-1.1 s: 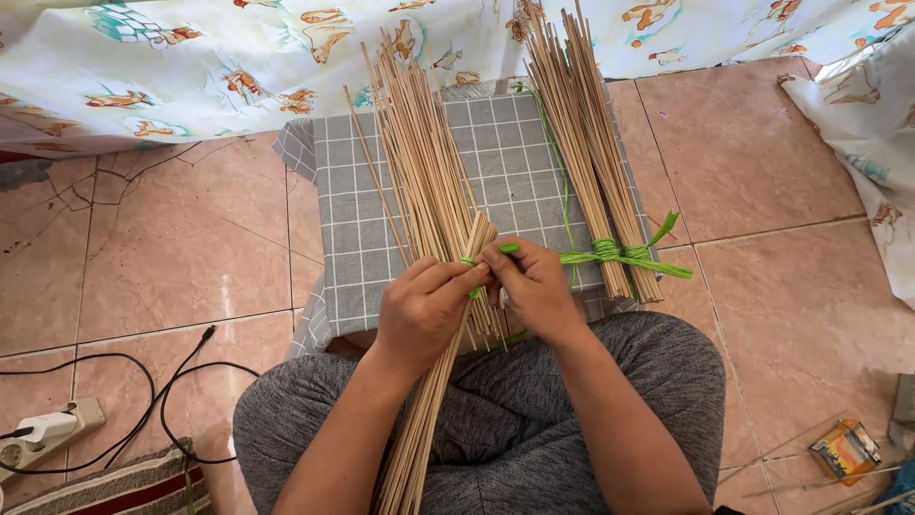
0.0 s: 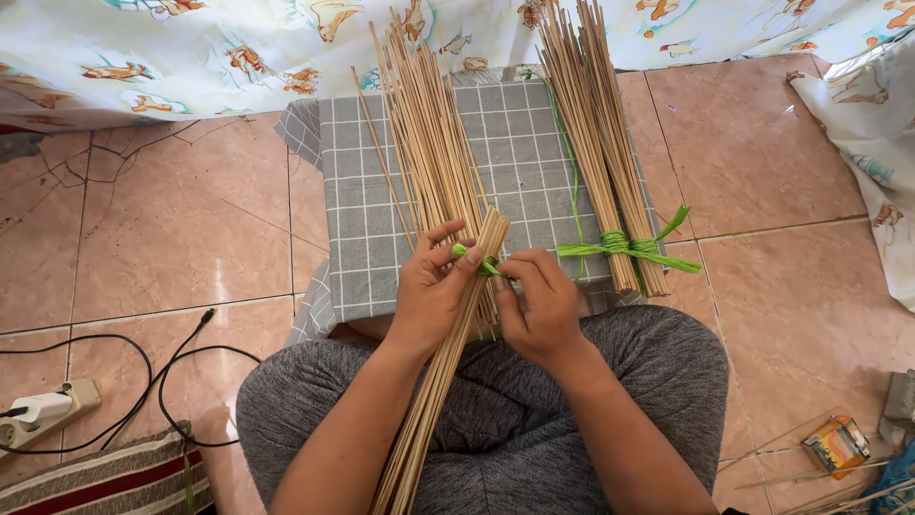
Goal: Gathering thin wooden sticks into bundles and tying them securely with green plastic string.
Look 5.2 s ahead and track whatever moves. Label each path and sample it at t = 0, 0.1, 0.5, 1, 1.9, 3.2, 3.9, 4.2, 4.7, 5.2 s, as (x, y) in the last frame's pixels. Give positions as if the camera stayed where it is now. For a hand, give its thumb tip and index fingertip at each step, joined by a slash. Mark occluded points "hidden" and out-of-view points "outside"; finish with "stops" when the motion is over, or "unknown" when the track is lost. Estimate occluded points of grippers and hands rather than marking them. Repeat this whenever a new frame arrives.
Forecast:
tied bundle of wooden sticks: (436, 379) (436, 380) (427, 374) (454, 392) (638, 124) (622, 141) (621, 174) stops
bunch of loose wooden sticks: (433, 164) (433, 164) (433, 164) (433, 164) (433, 164) (433, 164) (452, 205) (444, 207) (422, 195) (445, 214)
green plastic string: (482, 262) (478, 266) (462, 259) (521, 254) hidden hidden (647, 248) stops
left hand: (480, 250)/(486, 247) (471, 245)/(480, 252) (434, 217)/(445, 226) (463, 250)/(469, 224) (389, 223)/(406, 219) (416, 236)/(405, 230) (427, 238)/(422, 234) (436, 237)/(431, 228) (464, 249)/(454, 240) (482, 228)/(443, 223)
right hand: (498, 271)/(493, 272) (506, 274)/(496, 285) (499, 285)/(490, 290) (496, 286)/(487, 288) (637, 226)/(667, 187) (611, 226)/(634, 194) (492, 286)/(494, 263) (475, 289)/(514, 254) (460, 304)/(486, 259) (482, 313)/(484, 282)

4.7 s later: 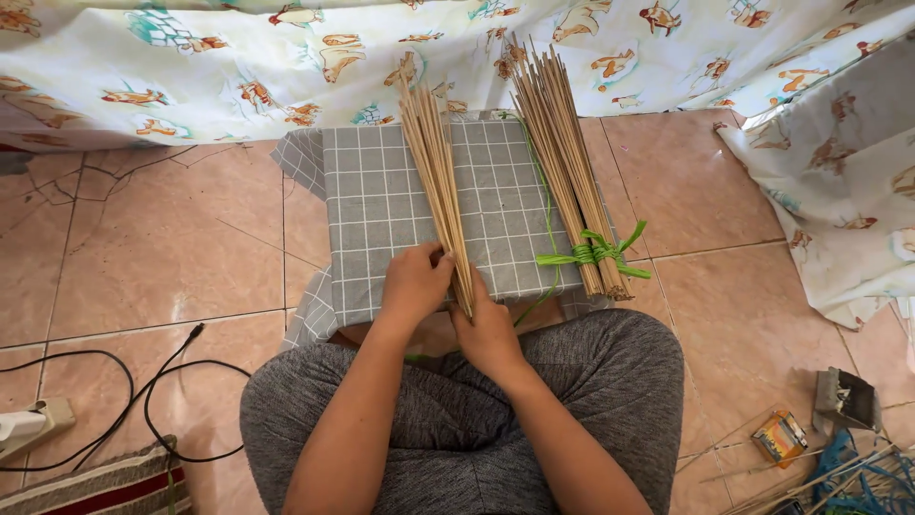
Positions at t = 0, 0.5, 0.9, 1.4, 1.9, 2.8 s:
bunch of loose wooden sticks: (436, 189) (454, 201) (447, 200) (541, 172) (512, 150) (515, 138)
left hand: (452, 258)/(442, 252) (473, 233)/(432, 235) (470, 241)/(462, 242) (521, 274)/(517, 266) (484, 245)/(470, 252) (483, 228)/(477, 219)
right hand: (452, 304)/(472, 266) (470, 314)/(470, 289) (459, 336)/(470, 302) (493, 232)/(529, 160) (428, 198)/(466, 121) (446, 176)/(460, 181)

